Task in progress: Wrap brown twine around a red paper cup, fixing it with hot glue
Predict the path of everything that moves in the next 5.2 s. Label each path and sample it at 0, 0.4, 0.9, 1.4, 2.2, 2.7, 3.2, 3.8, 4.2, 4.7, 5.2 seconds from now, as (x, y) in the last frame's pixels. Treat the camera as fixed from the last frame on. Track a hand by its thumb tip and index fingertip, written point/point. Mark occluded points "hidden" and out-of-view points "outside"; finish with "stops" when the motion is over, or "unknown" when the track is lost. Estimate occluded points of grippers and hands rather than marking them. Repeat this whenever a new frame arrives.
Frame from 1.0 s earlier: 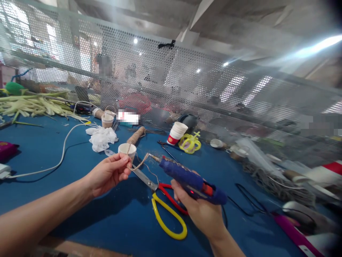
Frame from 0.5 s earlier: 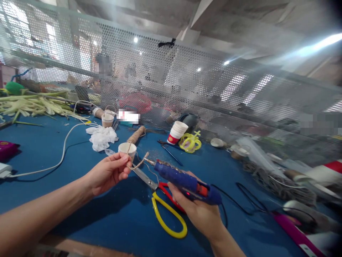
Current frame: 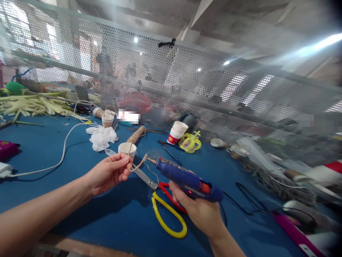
blue hot glue gun: (185, 179) (185, 173) (176, 174) (172, 172) (178, 154) (168, 153) (167, 152) (168, 154) (168, 156) (169, 159) (169, 159)
short piece of brown twine: (136, 168) (130, 180) (124, 187) (121, 193) (121, 181) (121, 180) (121, 183) (122, 181) (127, 141) (140, 124) (180, 145)
twine-wrapped paper cup: (127, 151) (127, 151) (127, 151) (127, 151) (127, 151) (127, 151) (127, 151) (127, 151) (127, 151) (127, 151) (125, 171)
left hand: (132, 159)/(129, 162) (135, 164)/(132, 168) (131, 167)/(127, 172) (132, 171)/(127, 176) (128, 161)/(126, 166) (128, 161)/(124, 166) (128, 163)/(124, 167) (138, 169)/(130, 173) (131, 144)/(127, 145) (128, 143)/(126, 132) (123, 177)/(127, 154)
right hand: (170, 182)/(171, 183) (170, 180)/(170, 189) (167, 183)/(170, 193) (164, 182)/(171, 193) (172, 159)/(173, 162) (169, 155)/(169, 154) (168, 155)/(170, 153) (138, 169)/(138, 169) (139, 147)/(141, 148) (147, 133)/(146, 135) (175, 159)/(172, 161)

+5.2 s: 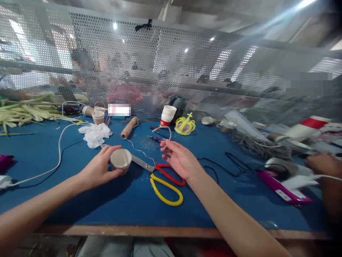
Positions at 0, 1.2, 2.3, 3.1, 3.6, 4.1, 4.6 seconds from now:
short piece of brown twine: (168, 128) (126, 137) (124, 144) (124, 146) (124, 147) (124, 148) (127, 153)
twine-wrapped paper cup: (121, 161) (123, 163) (123, 163) (123, 163) (123, 162) (124, 166) (125, 168)
left hand: (121, 167)/(122, 146) (118, 144)/(116, 148) (118, 151)/(117, 152) (118, 153)/(117, 155) (123, 172)/(123, 147) (121, 179)/(129, 154) (121, 184)/(132, 155)
right hand: (165, 141)/(163, 144) (131, 144)/(132, 149) (130, 149)/(129, 150) (132, 152)/(131, 152) (133, 152)/(132, 153) (134, 156)/(131, 160) (136, 163)/(138, 169)

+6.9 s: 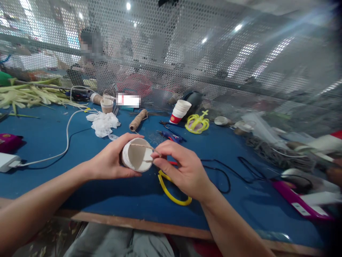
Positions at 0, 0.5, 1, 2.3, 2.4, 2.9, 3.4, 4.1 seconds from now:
short piece of brown twine: (149, 147) (150, 147) (149, 144) (152, 144) (150, 144) (150, 153) (142, 141) (134, 145)
twine-wrapped paper cup: (137, 156) (137, 154) (137, 155) (141, 155) (142, 156) (146, 164) (137, 154) (130, 162)
left hand: (140, 174)/(143, 138) (141, 172)/(143, 138) (140, 174)/(142, 139) (147, 173)/(141, 145) (149, 172)/(141, 146) (152, 182)/(150, 156) (146, 167)/(134, 146) (134, 141)/(134, 150)
right hand: (155, 160)/(155, 160) (155, 158)/(154, 161) (157, 161)/(153, 152) (159, 143)/(155, 145) (153, 147)/(152, 144) (150, 149)/(146, 153) (150, 143)/(147, 140) (137, 141)/(137, 150)

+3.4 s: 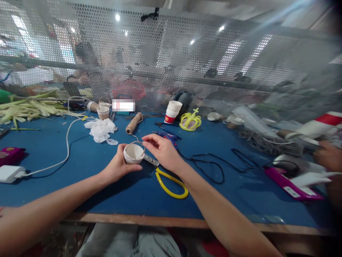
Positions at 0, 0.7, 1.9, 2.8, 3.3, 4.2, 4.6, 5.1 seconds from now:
blue hot glue gun: (169, 138) (169, 138) (169, 138) (169, 138) (169, 138) (172, 136) (178, 137) (178, 137)
short piece of brown twine: (137, 142) (130, 146) (129, 146) (136, 145) (135, 145) (134, 145) (133, 144) (132, 144)
twine-wrapped paper cup: (134, 155) (127, 162) (127, 162) (133, 157) (132, 158) (131, 157) stops
blue-handled pliers: (160, 126) (160, 126) (160, 126) (160, 126) (160, 126) (160, 126) (160, 126) (157, 113)
left hand: (142, 166)/(131, 148) (129, 142)/(131, 151) (127, 143)/(125, 154) (135, 168)/(135, 148) (135, 167)/(134, 150) (134, 165)/(130, 149) (133, 164)/(131, 147) (122, 167)/(126, 144)
right hand: (144, 143)/(142, 141) (132, 142)/(133, 151) (130, 144)/(135, 152) (178, 138)/(178, 135) unknown

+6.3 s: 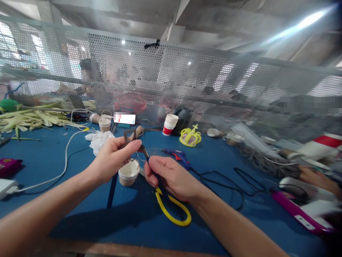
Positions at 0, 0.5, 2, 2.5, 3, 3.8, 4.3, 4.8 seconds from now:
short piece of brown twine: (131, 159) (131, 159) (131, 159) (131, 159) (138, 165) (142, 164) (129, 123) (121, 114)
twine-wrapped paper cup: (129, 173) (129, 173) (129, 173) (128, 172) (137, 183) (138, 184) (125, 140) (119, 126)
blue-handled pliers: (131, 146) (129, 153) (162, 133) (160, 136) (159, 139) stops
left hand: (141, 142)/(139, 153) (140, 146)/(140, 159) (113, 138)/(112, 137) (124, 188)/(128, 157) (136, 198)/(142, 178) (137, 200)/(144, 179) (122, 152)/(115, 141) (123, 155)/(120, 148)
right hand: (148, 160)/(147, 177) (147, 164)/(148, 178) (163, 135)/(163, 132) (148, 145)/(147, 142) (141, 163)/(137, 165) (141, 164)/(139, 165) (134, 126)/(133, 129) (121, 117)/(123, 115)

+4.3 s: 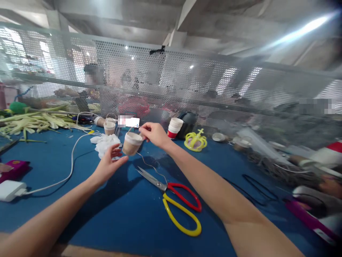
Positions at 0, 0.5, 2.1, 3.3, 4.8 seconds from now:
short piece of brown twine: (135, 127) (126, 117) hidden hidden hidden
twine-wrapped paper cup: (131, 144) (124, 130) (100, 125) stops
left hand: (128, 156)/(121, 145) (129, 159)/(126, 151) (132, 167)/(133, 161) (131, 169)/(134, 165) (131, 169)/(133, 165)
right hand: (140, 130)/(139, 133) (126, 120)/(127, 119) (152, 114)/(154, 111) unknown

